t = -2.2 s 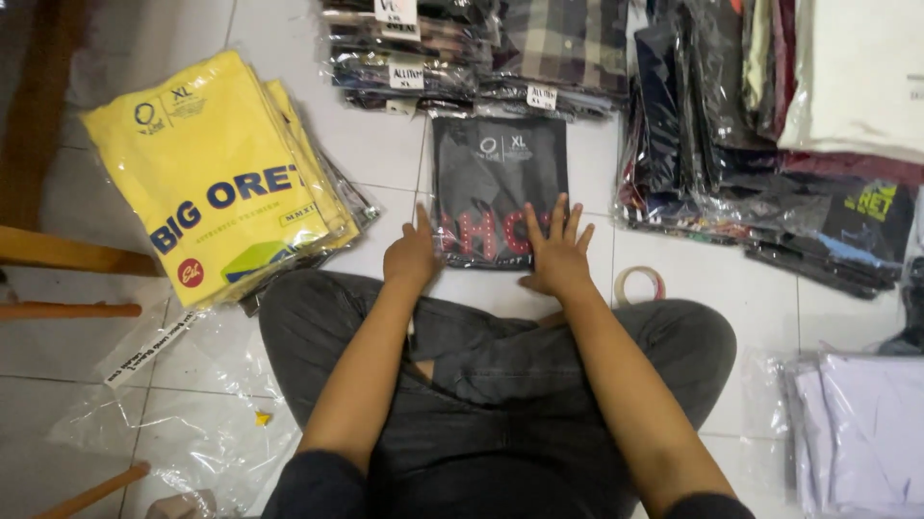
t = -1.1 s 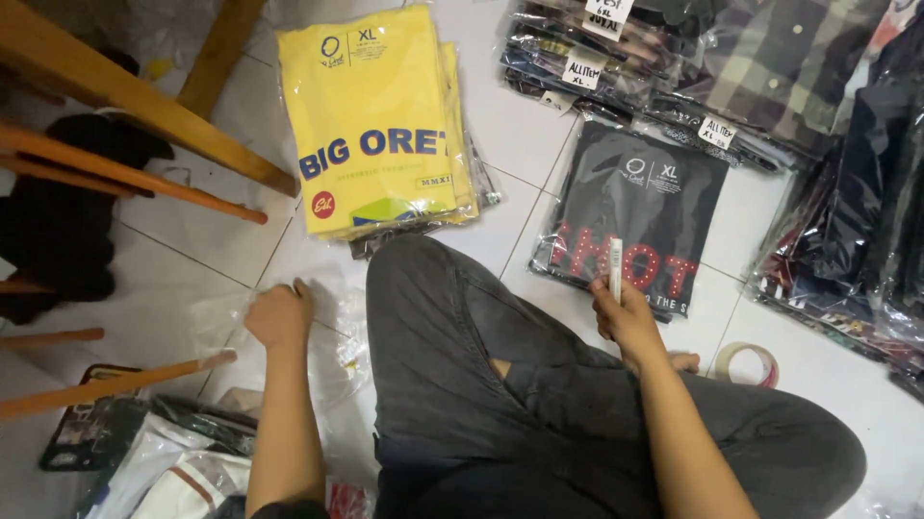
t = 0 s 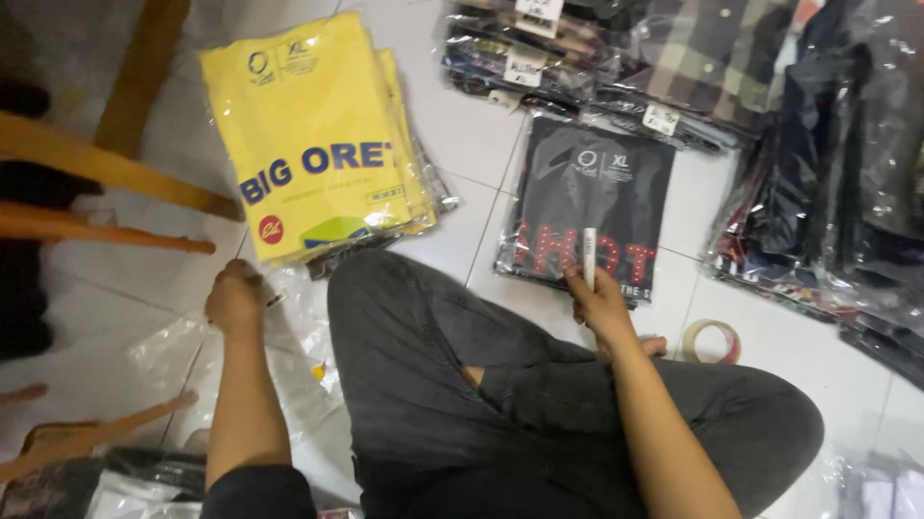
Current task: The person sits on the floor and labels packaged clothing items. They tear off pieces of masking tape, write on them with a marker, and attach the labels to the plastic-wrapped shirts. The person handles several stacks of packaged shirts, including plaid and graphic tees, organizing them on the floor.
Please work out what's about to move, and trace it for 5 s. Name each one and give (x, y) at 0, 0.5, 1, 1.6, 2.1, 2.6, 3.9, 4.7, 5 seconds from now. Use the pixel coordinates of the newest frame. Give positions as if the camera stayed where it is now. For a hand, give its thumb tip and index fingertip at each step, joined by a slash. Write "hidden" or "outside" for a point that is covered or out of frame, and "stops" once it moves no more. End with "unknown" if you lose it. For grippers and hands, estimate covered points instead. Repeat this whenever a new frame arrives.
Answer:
white marker pen: (589, 258) (592, 257) (593, 257) (591, 251) (581, 276) (627, 195) (635, 212) (688, 193) (698, 195)
small white label: hidden hidden hidden (274, 287) (519, 298) (591, 218) (590, 209) (585, 221) (596, 217)
left hand: (255, 279)/(242, 269) (286, 303)/(262, 283) (281, 304)/(270, 290) (283, 296)/(261, 290) (494, 301)/(497, 306) (577, 216)/(579, 213) (585, 200)/(584, 223) (574, 221)/(573, 212) (583, 223)/(570, 215)
right hand: (570, 272)/(568, 276) (575, 268)/(572, 275) (576, 270)/(574, 274) (582, 266)/(575, 279) (542, 303)/(576, 299) (600, 223)/(622, 220) (608, 197)/(598, 208) (662, 179)/(651, 175) (649, 183)/(658, 177)

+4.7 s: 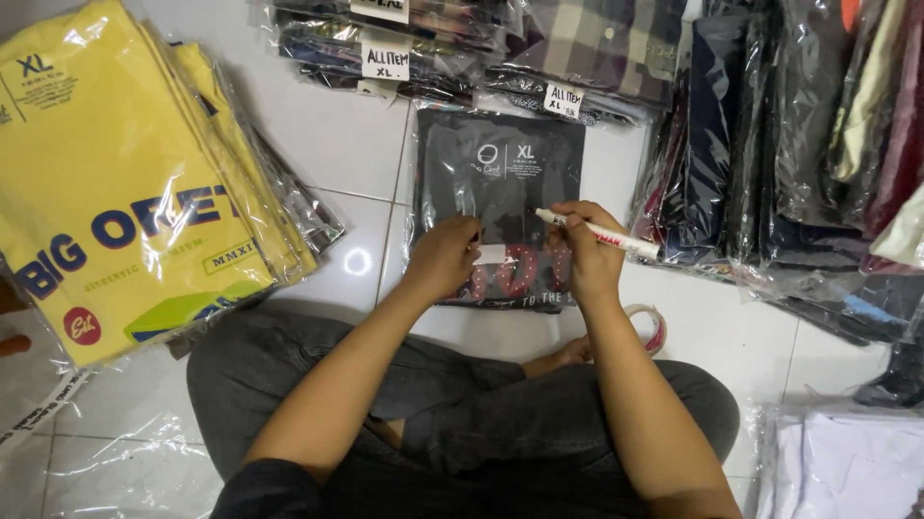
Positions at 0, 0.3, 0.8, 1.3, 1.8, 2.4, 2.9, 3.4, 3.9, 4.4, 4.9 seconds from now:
white marker pen: (599, 234) (610, 236) (614, 330) (555, 347) (529, 353) (615, 490) outside outside outside outside (782, 518)
small white label: (491, 254) (501, 253) (526, 322) (508, 340) (486, 347) (552, 465) outside outside (692, 499) (709, 499) (707, 490)
black marker cap: (475, 238) (464, 238) (480, 297) (448, 323) (425, 336) (470, 450) outside outside (652, 513) (653, 485) (654, 490)
left hand: (477, 254)/(475, 243) (487, 262)/(470, 253) (505, 321)/(484, 316) (486, 340)/(452, 340) (466, 346)/(430, 347) (519, 456)/(478, 477) outside outside outside (705, 505)/(661, 499) (698, 500)/(658, 498)
right hand: (569, 217)/(555, 209) (554, 223)/(564, 213) (561, 302)/(574, 295) (518, 352)/(532, 337) (505, 351)/(507, 342) (571, 466)/(585, 471) outside outside/(735, 505) (712, 507)/(709, 493) (702, 481)/(712, 477) (724, 476)/(720, 473)

